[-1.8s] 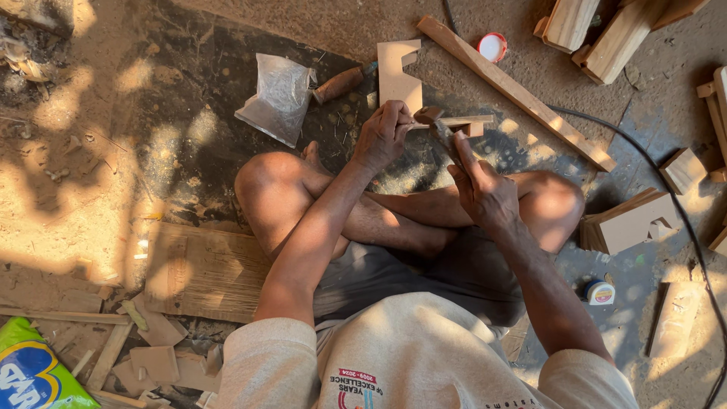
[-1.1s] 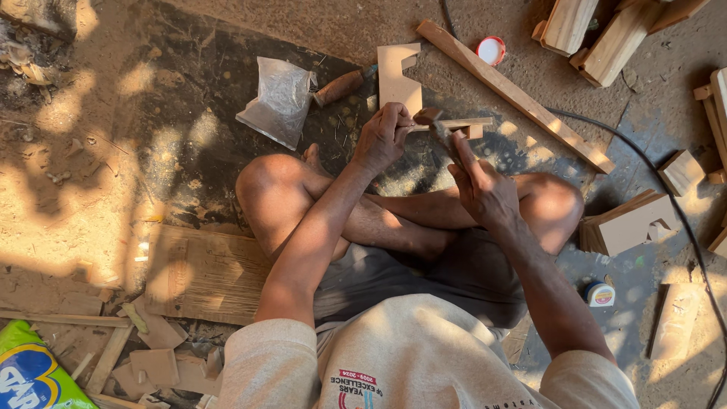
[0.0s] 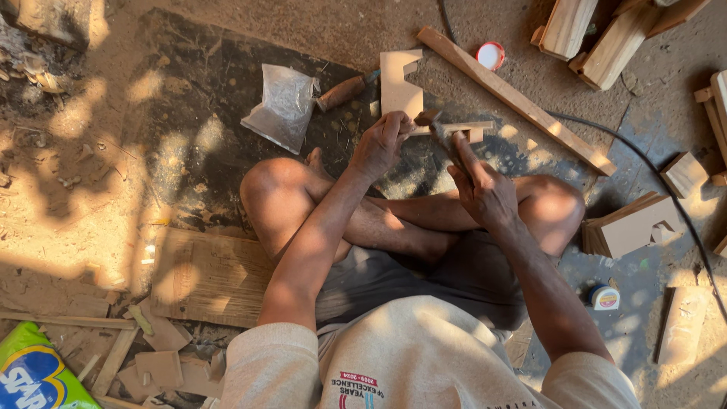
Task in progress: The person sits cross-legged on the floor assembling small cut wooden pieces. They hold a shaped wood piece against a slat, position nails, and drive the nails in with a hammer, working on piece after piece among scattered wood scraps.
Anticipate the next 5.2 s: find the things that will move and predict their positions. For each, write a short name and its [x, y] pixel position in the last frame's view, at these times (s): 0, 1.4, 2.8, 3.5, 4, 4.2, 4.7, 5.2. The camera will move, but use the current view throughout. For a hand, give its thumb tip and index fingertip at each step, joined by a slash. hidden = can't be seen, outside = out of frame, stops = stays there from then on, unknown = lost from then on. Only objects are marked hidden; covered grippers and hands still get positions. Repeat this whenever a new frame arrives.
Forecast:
hammer with wooden handle: [444, 139] [439, 102] [428, 155] [434, 148] [451, 141] [432, 147] [448, 139] [470, 156]
left hand: [406, 132]/[405, 118] [410, 114]/[400, 110] stops
right hand: [449, 170]/[464, 133] [420, 133]/[452, 90] [442, 185]/[449, 150] [444, 179]/[455, 144] [450, 172]/[465, 140] [442, 176]/[449, 142] [449, 171]/[462, 137] [464, 180]/[496, 150]

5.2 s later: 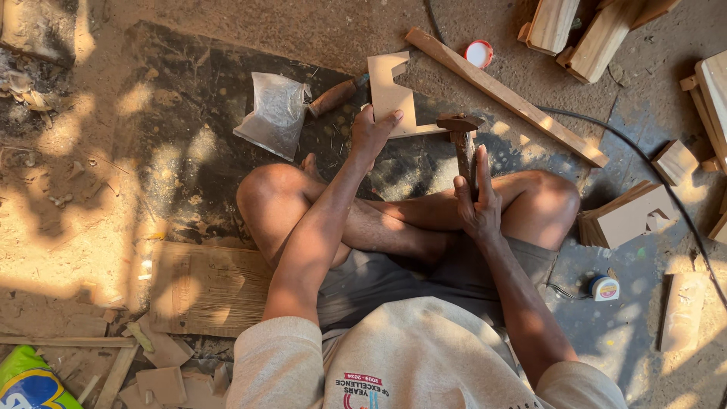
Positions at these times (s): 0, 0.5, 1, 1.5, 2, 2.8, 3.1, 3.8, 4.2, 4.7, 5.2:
hammer with wooden handle: [463, 153] [493, 164] [517, 174] [504, 188] [474, 178] [480, 174] [477, 174] [475, 174] [473, 176] [472, 176] [457, 174]
notched panel and wooden slat assembly: [403, 109] [419, 118] [430, 143] [418, 157] [399, 119] [409, 127] stops
left hand: [401, 112]/[392, 112] [374, 110]/[383, 111] [373, 139]/[385, 133] [389, 150]/[393, 135] [392, 105]/[394, 108] [320, 129]/[317, 129] [330, 136]/[318, 131] [413, 145]/[414, 140] [404, 145]/[405, 134] [405, 145]/[405, 136] [413, 147]/[410, 137]
right hand: [459, 178]/[489, 147] [466, 189]/[476, 171] [475, 199]/[488, 182] [476, 218]/[487, 196] [463, 204]/[469, 187] [470, 196]/[468, 199] [469, 198]/[465, 193] [466, 199]/[462, 201] [464, 200]/[460, 201] [463, 200]/[459, 197] [452, 201]/[478, 172]

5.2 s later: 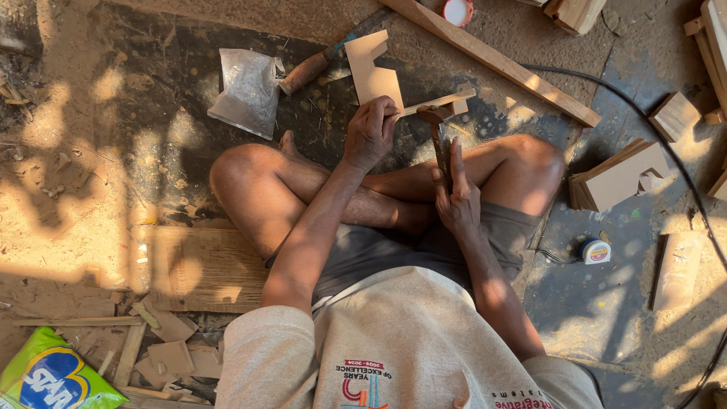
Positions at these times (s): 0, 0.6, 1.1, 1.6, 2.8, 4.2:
hammer with wooden handle: [440, 141] [440, 130] [424, 129] [436, 125] [437, 130] [444, 123]
left hand: [395, 115]/[390, 105] [400, 111]/[395, 104] [399, 109]/[393, 102] [402, 111]/[395, 105] [390, 99]/[358, 84] [391, 98]/[375, 93]
right hand: [435, 170]/[460, 137] [434, 160]/[445, 125] [432, 160]/[439, 126] [438, 158]/[447, 120] stops

